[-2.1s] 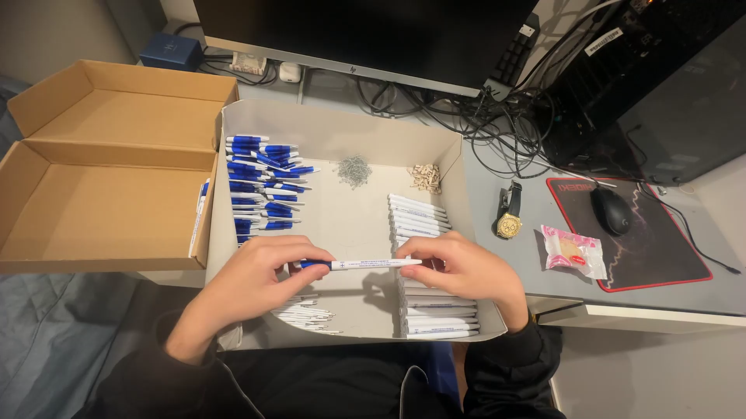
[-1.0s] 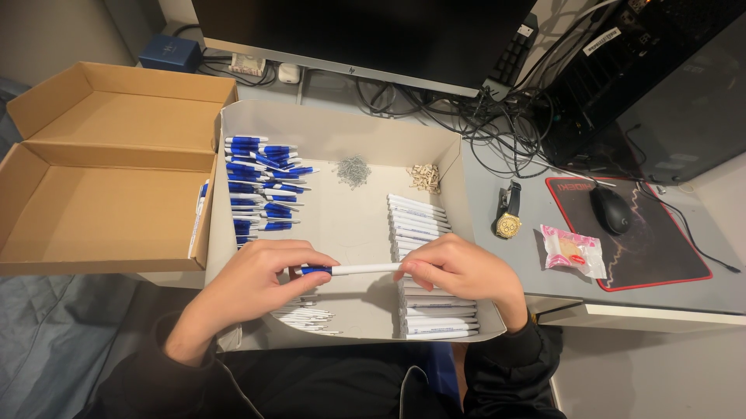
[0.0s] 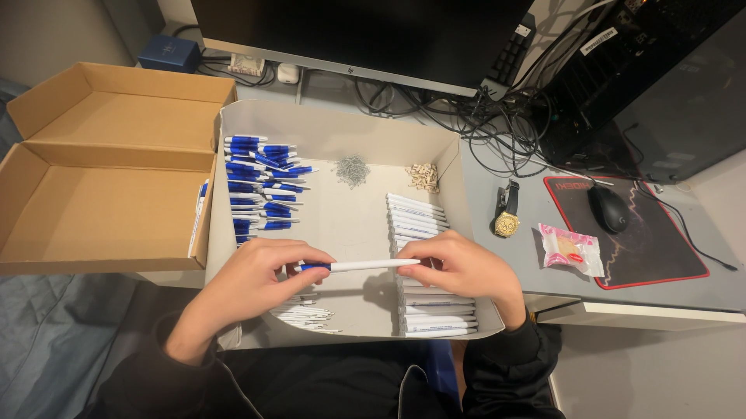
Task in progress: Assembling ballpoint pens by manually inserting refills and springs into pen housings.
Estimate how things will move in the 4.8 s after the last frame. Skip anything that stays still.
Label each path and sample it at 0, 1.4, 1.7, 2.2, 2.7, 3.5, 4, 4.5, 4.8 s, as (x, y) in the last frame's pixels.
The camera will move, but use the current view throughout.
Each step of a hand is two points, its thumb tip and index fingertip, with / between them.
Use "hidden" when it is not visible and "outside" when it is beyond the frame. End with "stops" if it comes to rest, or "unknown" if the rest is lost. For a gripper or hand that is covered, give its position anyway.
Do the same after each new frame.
left hand: (322, 270)/(336, 265) (324, 272)/(336, 269) (323, 271)/(337, 269) (324, 277)/(334, 271) (325, 281)/(336, 271) (330, 288)/(337, 270) (323, 281)/(335, 263) (322, 270)/(340, 261) (323, 274)/(338, 263)
right hand: (403, 268)/(395, 275) (403, 269)/(402, 274) (402, 267)/(396, 275) (400, 265)/(411, 286) (402, 264)/(431, 289) (401, 260)/(419, 287) (406, 267)/(390, 267) (406, 267)/(397, 274) (403, 267)/(398, 281)

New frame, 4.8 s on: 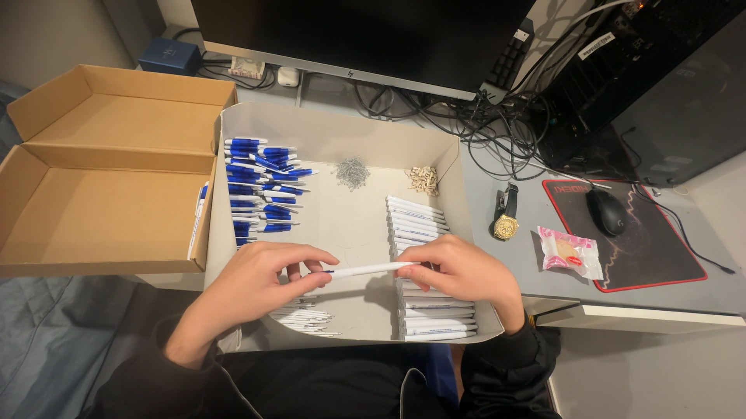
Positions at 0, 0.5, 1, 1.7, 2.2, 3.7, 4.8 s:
right hand: (403, 269)/(398, 282) (402, 266)/(408, 286) (404, 266)/(416, 293) (403, 263)/(405, 284) (404, 269)/(397, 271) (405, 267)/(410, 289) (403, 260)/(406, 281)

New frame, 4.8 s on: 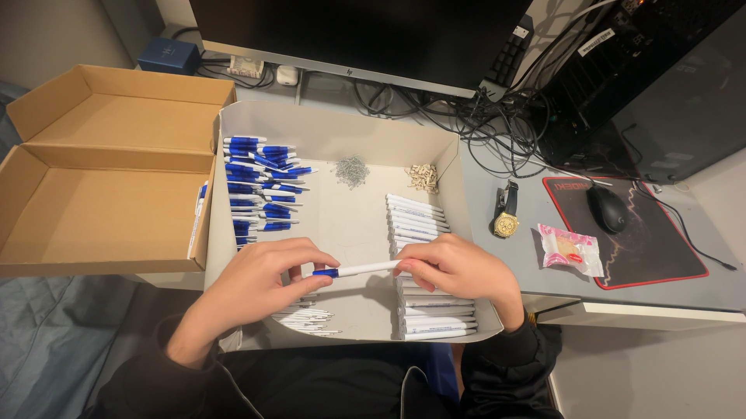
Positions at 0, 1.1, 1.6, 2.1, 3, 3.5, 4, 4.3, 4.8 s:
right hand: (402, 260)/(406, 280) (401, 268)/(396, 273) (399, 272)/(398, 280) (400, 272)/(410, 287) (403, 270)/(414, 295) (404, 265)/(408, 285) (402, 267)/(394, 269) (404, 268)/(397, 274) (402, 269)/(402, 285)

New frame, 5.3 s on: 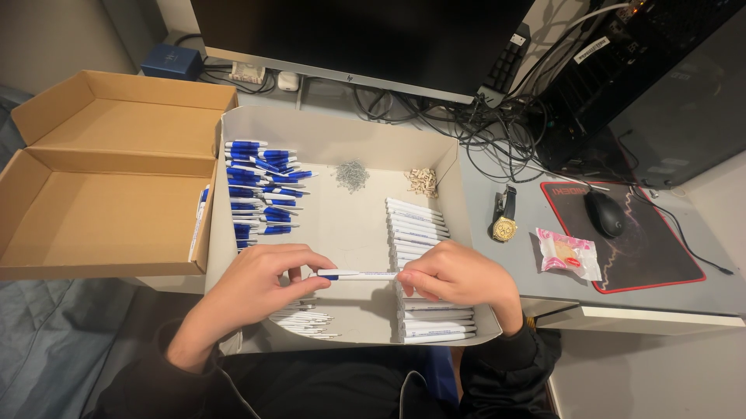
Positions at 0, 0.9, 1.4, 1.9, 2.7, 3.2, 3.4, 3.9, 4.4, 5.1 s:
white and blue ballpoint pen: (364, 276) (365, 274) (363, 273) (236, 236) (146, 208) (166, 218) (177, 219) (189, 225) stops
left hand: (324, 284)/(333, 272) (328, 285)/(337, 270) (324, 280)/(333, 271) (217, 230)/(210, 214) (167, 169)/(165, 163) (195, 185)/(187, 177) (202, 188)/(193, 177) (200, 195)/(204, 185) (204, 204)/(207, 187) (208, 210)/(213, 192)
right hand: (403, 274)/(411, 299) (402, 273)/(394, 280) (403, 275)/(392, 283) (413, 268)/(401, 276) (423, 272)/(412, 286) (420, 272)/(406, 285) (422, 272)/(407, 284) (418, 258)/(405, 266) (418, 266)/(409, 272) (418, 264)/(410, 270)

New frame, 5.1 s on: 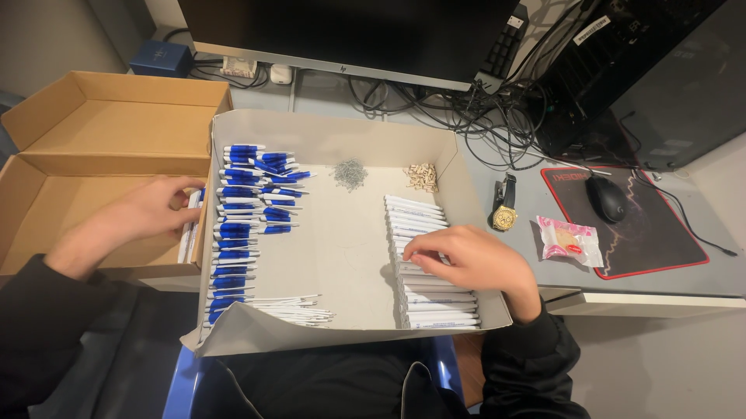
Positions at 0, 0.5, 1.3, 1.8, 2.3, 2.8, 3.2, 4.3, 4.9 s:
left hand: (204, 209)/(209, 190) (200, 213)/(221, 193) (206, 209)/(216, 184) (184, 174)/(183, 166) (265, 333)/(247, 328) (267, 339)/(238, 336) (281, 316)/(270, 312) (272, 292)/(281, 280) (263, 296)/(267, 295)
right hand: (417, 257)/(409, 263) (414, 256)/(404, 264) (411, 258)/(404, 266) (419, 260)/(409, 268) (421, 259)/(412, 270) (422, 261)/(411, 271) (416, 255)/(409, 264) (407, 243)/(401, 254) (406, 245)/(403, 255)

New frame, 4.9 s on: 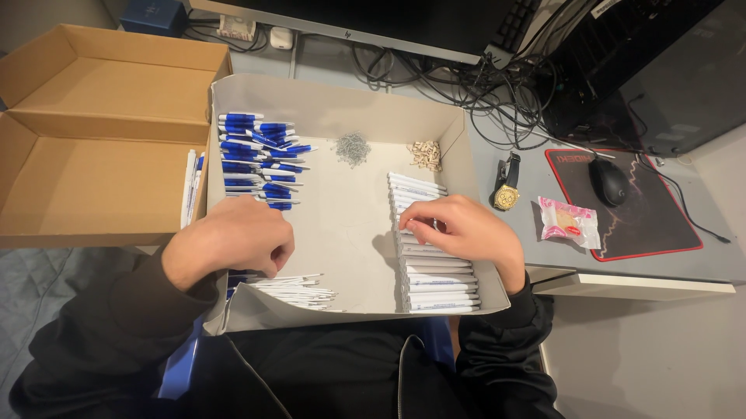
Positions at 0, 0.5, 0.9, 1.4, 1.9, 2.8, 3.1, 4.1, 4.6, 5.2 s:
thin white ink refill: hidden hidden hidden hidden hidden hidden (312, 283) (325, 247) (338, 234) (324, 224)
left hand: (266, 271)/(270, 270) (275, 265)/(274, 266) (274, 292)/(271, 288) (271, 329)/(271, 327) (272, 288)/(275, 289) (284, 283)/(282, 283) (289, 281)/(288, 282) (298, 247)/(301, 249) (310, 239)/(311, 239) (296, 230)/(292, 234)
right hand: (411, 224)/(407, 234) (412, 224)/(407, 234) (406, 256)/(405, 261) (421, 297)/(417, 302) (408, 254)/(398, 259) (403, 251)/(402, 253) (402, 249)/(398, 253) (407, 241)/(402, 248) (395, 231)/(393, 241) (403, 233)/(392, 238)

